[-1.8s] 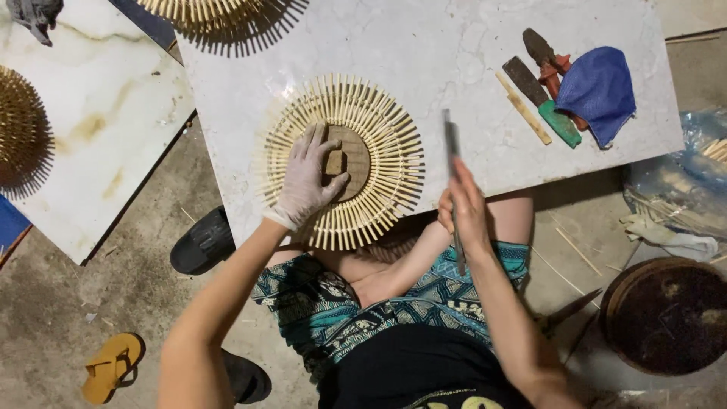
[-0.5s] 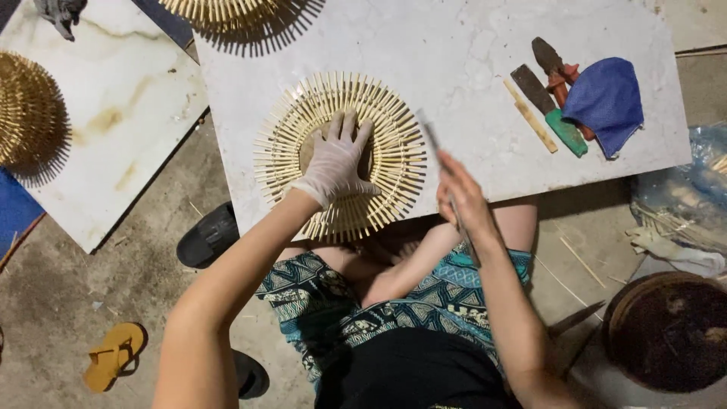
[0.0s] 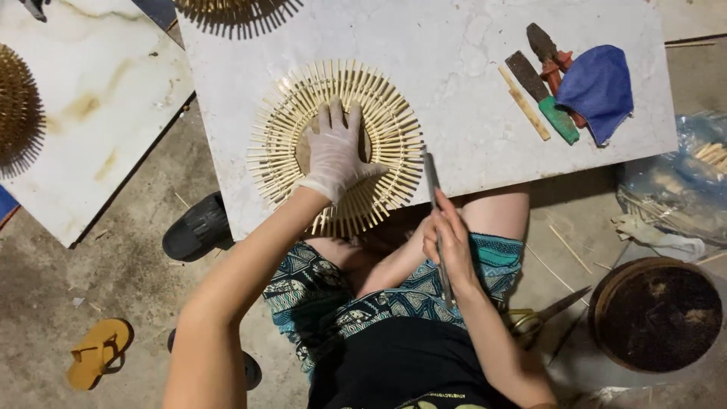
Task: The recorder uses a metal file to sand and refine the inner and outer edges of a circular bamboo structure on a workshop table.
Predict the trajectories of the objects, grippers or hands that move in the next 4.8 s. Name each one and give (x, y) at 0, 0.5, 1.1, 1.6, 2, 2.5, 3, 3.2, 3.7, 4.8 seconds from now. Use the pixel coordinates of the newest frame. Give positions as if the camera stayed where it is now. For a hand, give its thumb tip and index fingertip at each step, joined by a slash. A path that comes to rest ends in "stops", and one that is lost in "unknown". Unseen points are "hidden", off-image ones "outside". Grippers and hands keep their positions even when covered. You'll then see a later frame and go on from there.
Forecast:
long flat metal file: (440, 227) (436, 240) (454, 187) (440, 198) (449, 181) (442, 185) (451, 207) (465, 211) (450, 210) (448, 194)
left hand: (385, 176)/(352, 101) (386, 175)/(354, 100) (377, 175)/(335, 105) (366, 190)/(347, 110) (358, 197)/(351, 116) (349, 154)/(311, 133) (344, 155)/(330, 127) (365, 161)/(340, 107) (380, 169)/(342, 98) (374, 182)/(358, 101)
right hand: (440, 212)/(442, 189) (439, 224)/(434, 202) (452, 178)/(455, 153) (443, 182)/(445, 158) (434, 181)/(441, 157) (431, 174)/(430, 148) (439, 195)/(438, 169) (459, 200)/(460, 177) (444, 198)/(446, 175) (451, 181)/(454, 153)

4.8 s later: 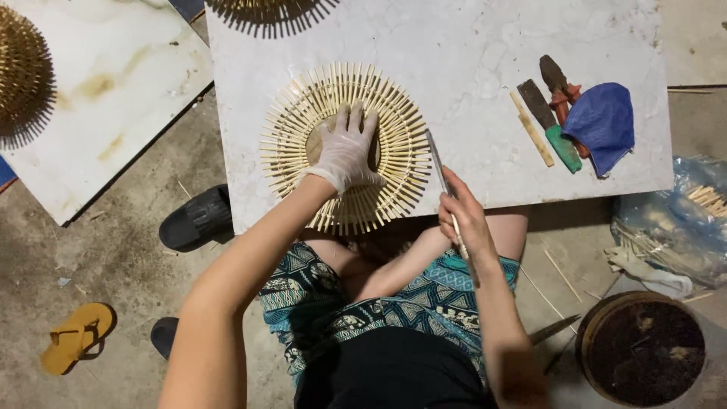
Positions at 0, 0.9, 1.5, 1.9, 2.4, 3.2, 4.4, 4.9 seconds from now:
circular bamboo frame with wooden center disc: (344, 148) (348, 149) (352, 156) (353, 153) (353, 148) (352, 152) (364, 152) (360, 152)
long flat metal file: (452, 207) (452, 233) (480, 225) (454, 238) (459, 221) (458, 236) (478, 213) (464, 206)
left hand: (380, 190)/(371, 110) (384, 187)/(367, 109) (377, 202)/(386, 129) (392, 190)/(370, 110) (391, 188)/(369, 110) (400, 178)/(360, 109) (403, 193)/(378, 116) (394, 195)/(380, 115)
right hand: (456, 195)/(460, 168) (445, 223)/(443, 194) (477, 221)/(483, 194) (446, 220)/(449, 198) (452, 211)/(454, 194) (458, 218)/(455, 199) (473, 203)/(476, 182) (477, 198)/(477, 174)

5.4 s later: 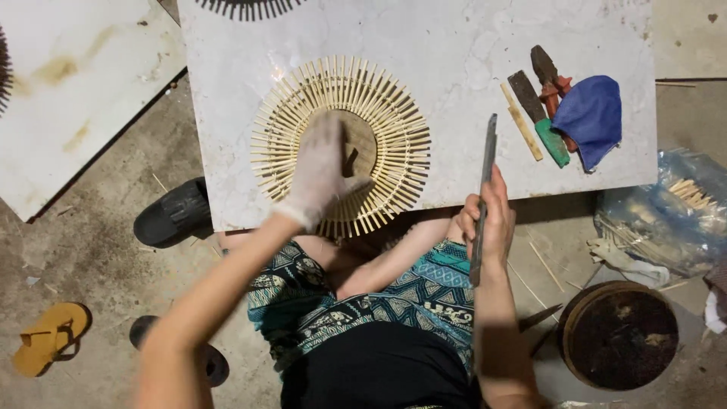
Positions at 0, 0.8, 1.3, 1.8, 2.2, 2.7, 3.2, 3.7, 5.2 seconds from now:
long flat metal file: (483, 199) (463, 194) (451, 229) (446, 224) (464, 215) (458, 192) (469, 199) (432, 230) (456, 194)
left hand: (365, 194)/(345, 117) (357, 160)/(341, 130) (359, 159)/(346, 127) (355, 160)/(344, 128) (384, 182)/(349, 110) (386, 188)/(356, 114) (374, 182)/(351, 116) (353, 152)/(324, 132) (351, 161)/(324, 128)
right hand: (482, 185)/(485, 163) (457, 188)/(456, 163) (452, 219)/(451, 196) (449, 207)/(449, 181) (462, 204)/(463, 178) (451, 185)/(450, 161) (458, 189)/(453, 161) (429, 222)/(433, 199) (447, 190)/(450, 166)

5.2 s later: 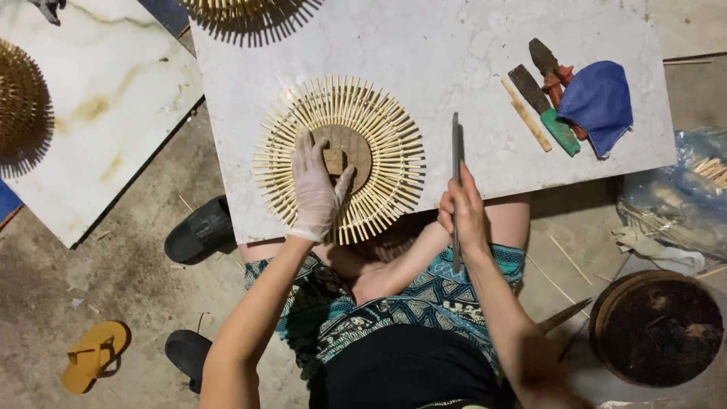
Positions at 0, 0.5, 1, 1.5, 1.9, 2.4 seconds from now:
circular bamboo frame with wooden center disc: (338, 159) (344, 161) (343, 161) (338, 164) (362, 156) (373, 154)
long flat metal file: (457, 192) (462, 172) (448, 211) (480, 208) (514, 168) (412, 196)
left hand: (350, 167)/(322, 137) (354, 171)/(328, 138) (353, 173)/(330, 138) (254, 181)/(236, 171) (299, 190)/(316, 194) (318, 200)/(335, 198)
right hand: (447, 188)/(449, 164) (448, 173)/(449, 151) (441, 206)/(442, 183) (474, 197)/(454, 191) (433, 182)/(428, 173) (380, 194)/(371, 183)

